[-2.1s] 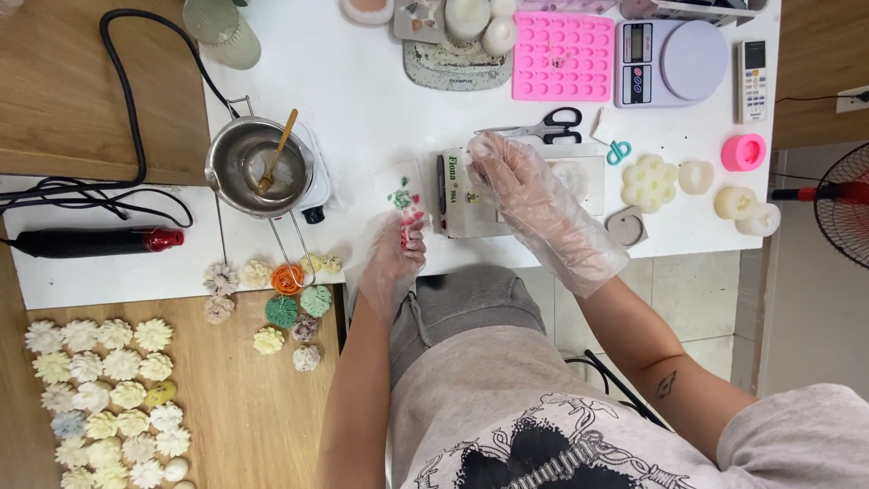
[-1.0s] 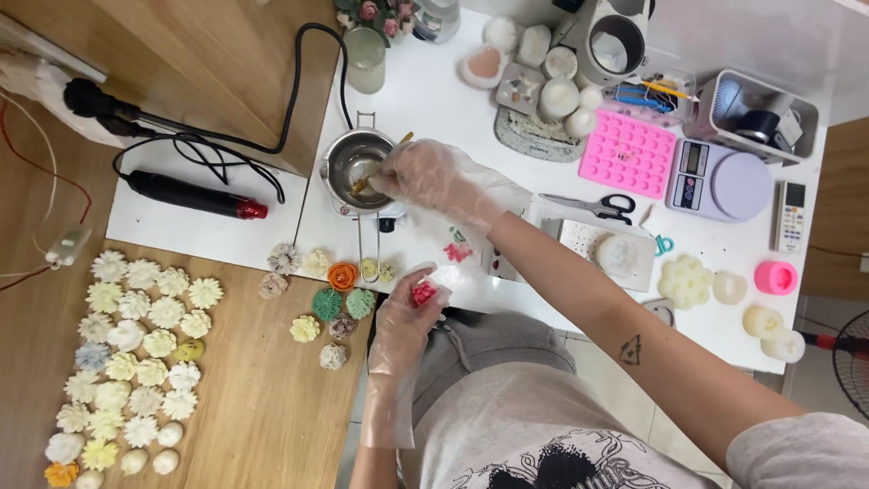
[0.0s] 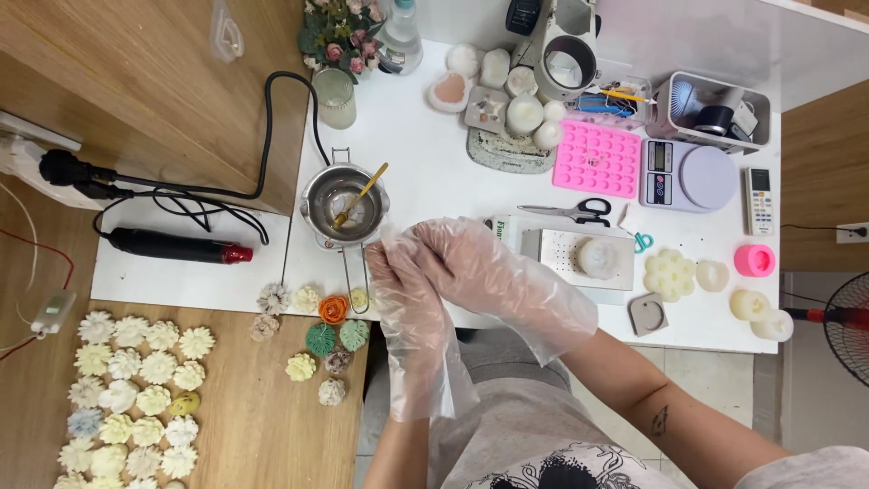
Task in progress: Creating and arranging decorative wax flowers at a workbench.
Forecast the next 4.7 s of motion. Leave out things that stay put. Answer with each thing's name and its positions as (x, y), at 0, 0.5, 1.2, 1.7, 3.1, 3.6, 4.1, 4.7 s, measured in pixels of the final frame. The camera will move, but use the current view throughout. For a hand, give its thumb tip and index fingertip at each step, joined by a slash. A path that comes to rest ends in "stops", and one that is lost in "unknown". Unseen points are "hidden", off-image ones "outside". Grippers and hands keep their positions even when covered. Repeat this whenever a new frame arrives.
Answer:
red wax flower: (404, 272) (425, 251) (504, 230) (513, 234) (486, 245) (494, 243) (477, 248) hidden
small white wax scrap: hidden hidden hidden (512, 242) (484, 251) (491, 250) (480, 255) (470, 247)
left hand: (397, 240)/(397, 225) (404, 230)/(426, 232) (428, 274)/(428, 263) (440, 276)/(440, 265) (413, 257)/(425, 246) (440, 264)/(434, 249) (480, 250)/(470, 254) (478, 259)/(465, 247)
right hand: (415, 247)/(412, 249) (431, 238)/(424, 243) (509, 211)/(509, 244) (519, 215)/(515, 248) (492, 226)/(486, 255) (498, 222)/(498, 261) (485, 230)/(477, 246) (480, 248)/(470, 254)

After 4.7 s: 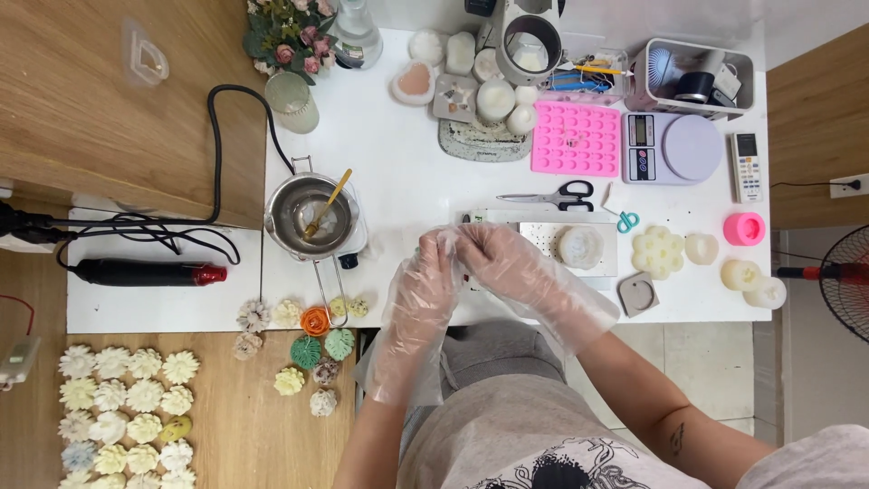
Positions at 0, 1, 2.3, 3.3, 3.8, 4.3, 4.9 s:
red wax flower: hidden (447, 247) (444, 259) (420, 266) stops
small white wax scrap: (448, 240) (452, 245) (455, 265) (458, 287) (465, 277) (460, 269) (452, 281)
left hand: (457, 253)/(442, 240) (440, 231)/(451, 240) (455, 271)/(457, 272) (408, 260)/(419, 265) (411, 257)/(424, 253) (418, 266)/(424, 256) (444, 281)/(446, 287)
right hand: (458, 241)/(449, 248) (454, 233)/(454, 252) (457, 265)/(463, 285) (467, 277)/(467, 297) (469, 269)/(467, 292) (473, 268)/(478, 272) (461, 274)/(471, 284)

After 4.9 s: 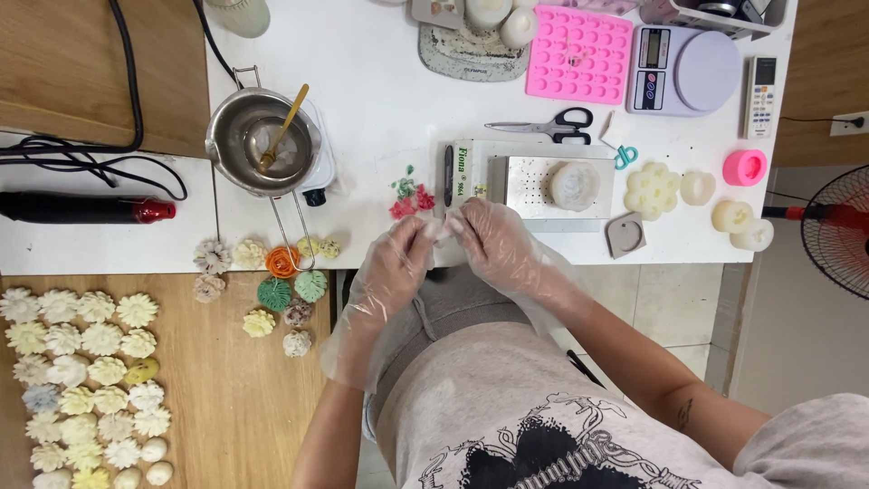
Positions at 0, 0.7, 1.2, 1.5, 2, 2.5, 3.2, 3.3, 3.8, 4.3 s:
small white wax scrap: (440, 228) (442, 233) (438, 229) (437, 217) (417, 209) hidden hidden hidden hidden hidden
left hand: (431, 228)/(433, 234) (420, 221)/(443, 245) (427, 222)/(443, 235) (437, 224)/(444, 224) (410, 208)/(417, 216) (390, 206)/(404, 206) (277, 174)/(302, 169) (279, 173)/(303, 171) (400, 178)/(412, 182) (406, 172)/(431, 183)
right hand: (451, 220)/(461, 231) (450, 210)/(448, 232) (443, 206)/(438, 223) (445, 204)/(447, 223) (424, 211)/(437, 219) (401, 216)/(414, 207) (440, 168)/(427, 181) (444, 173)/(431, 175) (429, 187)/(424, 196) (442, 174)/(417, 181)

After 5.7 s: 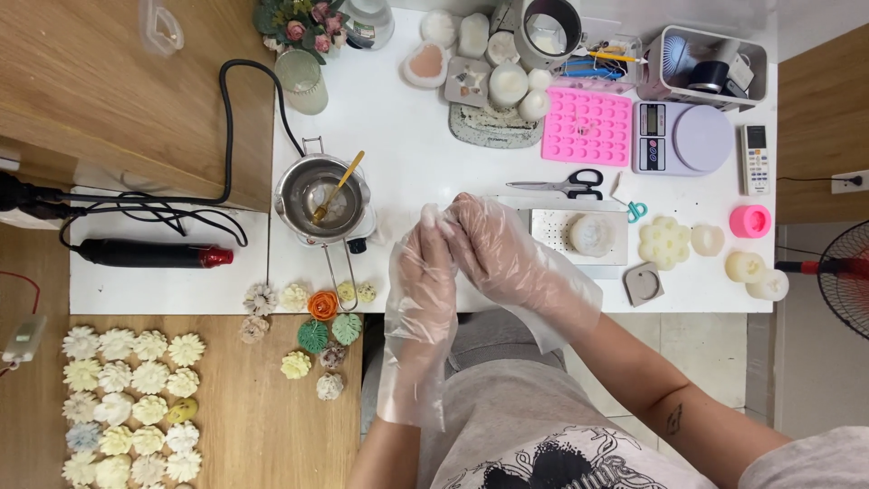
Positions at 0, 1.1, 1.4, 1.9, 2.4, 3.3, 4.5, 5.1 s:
left hand: (432, 214)/(461, 242) (375, 242)/(395, 267) (376, 241)/(395, 267) (388, 248)/(413, 252) (398, 240)/(415, 263) (399, 233)/(416, 267) (439, 240)/(437, 271) (438, 247)/(442, 264)
right hand: (446, 226)/(451, 226) (432, 241)/(453, 247) (420, 222)/(428, 240) (400, 251)/(413, 250) (403, 251)/(413, 255) (418, 253)/(429, 253) (445, 258)/(436, 251) (441, 261)/(433, 253)

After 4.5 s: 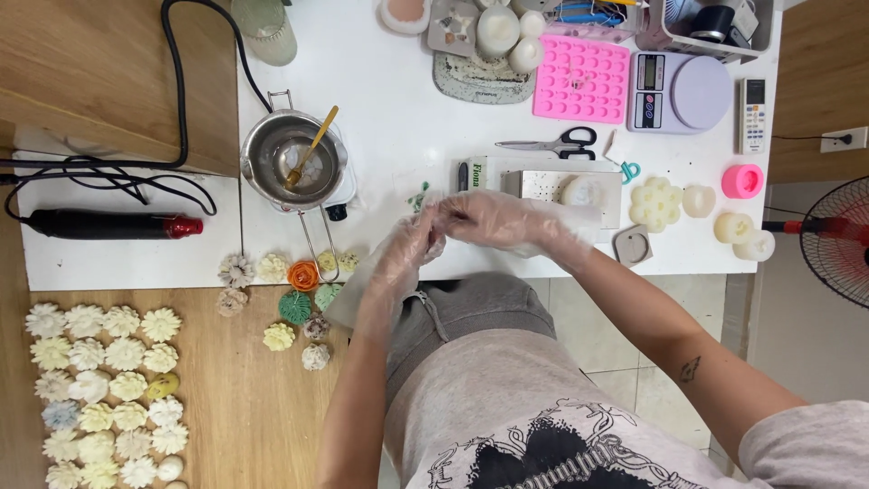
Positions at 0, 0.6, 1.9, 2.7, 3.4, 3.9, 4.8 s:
gold spoon: (314, 145) (314, 145) (314, 145) (314, 145) (314, 145) (314, 145) (289, 169)
left hand: (433, 206)/(430, 239) (431, 214)/(435, 231) (415, 204)/(429, 210) (397, 208)/(423, 189) (235, 164)/(257, 114) (217, 156)/(275, 126) (301, 249)/(308, 245)
right hand: (439, 226)/(429, 218) (434, 229)/(426, 220) (441, 217)/(441, 207) (446, 220)/(449, 210) (408, 205)/(400, 189) (314, 152)/(294, 134) (299, 132)/(304, 140)

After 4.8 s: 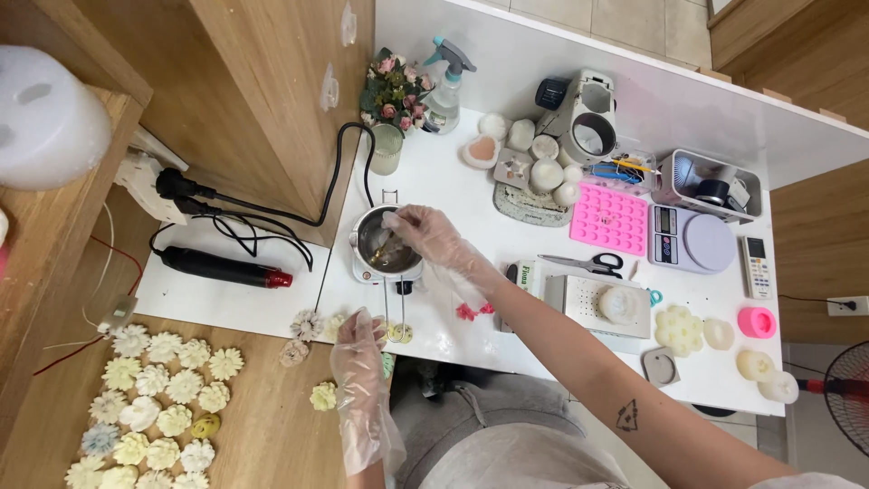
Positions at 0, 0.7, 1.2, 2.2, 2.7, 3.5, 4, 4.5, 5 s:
gold spoon: (388, 239) (400, 237) (399, 234) (395, 232) (406, 226) (414, 225) (400, 222) (395, 224) (389, 223)
left hand: (365, 315)/(367, 314) (358, 335)/(365, 331) (360, 333)/(369, 331) (357, 336)/(368, 331) (348, 333)/(355, 331) (353, 317)/(362, 316) (338, 330)/(348, 324) (319, 351)/(331, 341) (300, 371)/(314, 359)
right hand: (389, 221)/(389, 228) (411, 219)/(415, 232) (410, 217)/(407, 224) (406, 218)/(402, 235) (410, 207)/(408, 214) (423, 216)/(409, 219) (409, 199)/(407, 216) (396, 198)/(397, 218) (386, 197)/(391, 215)

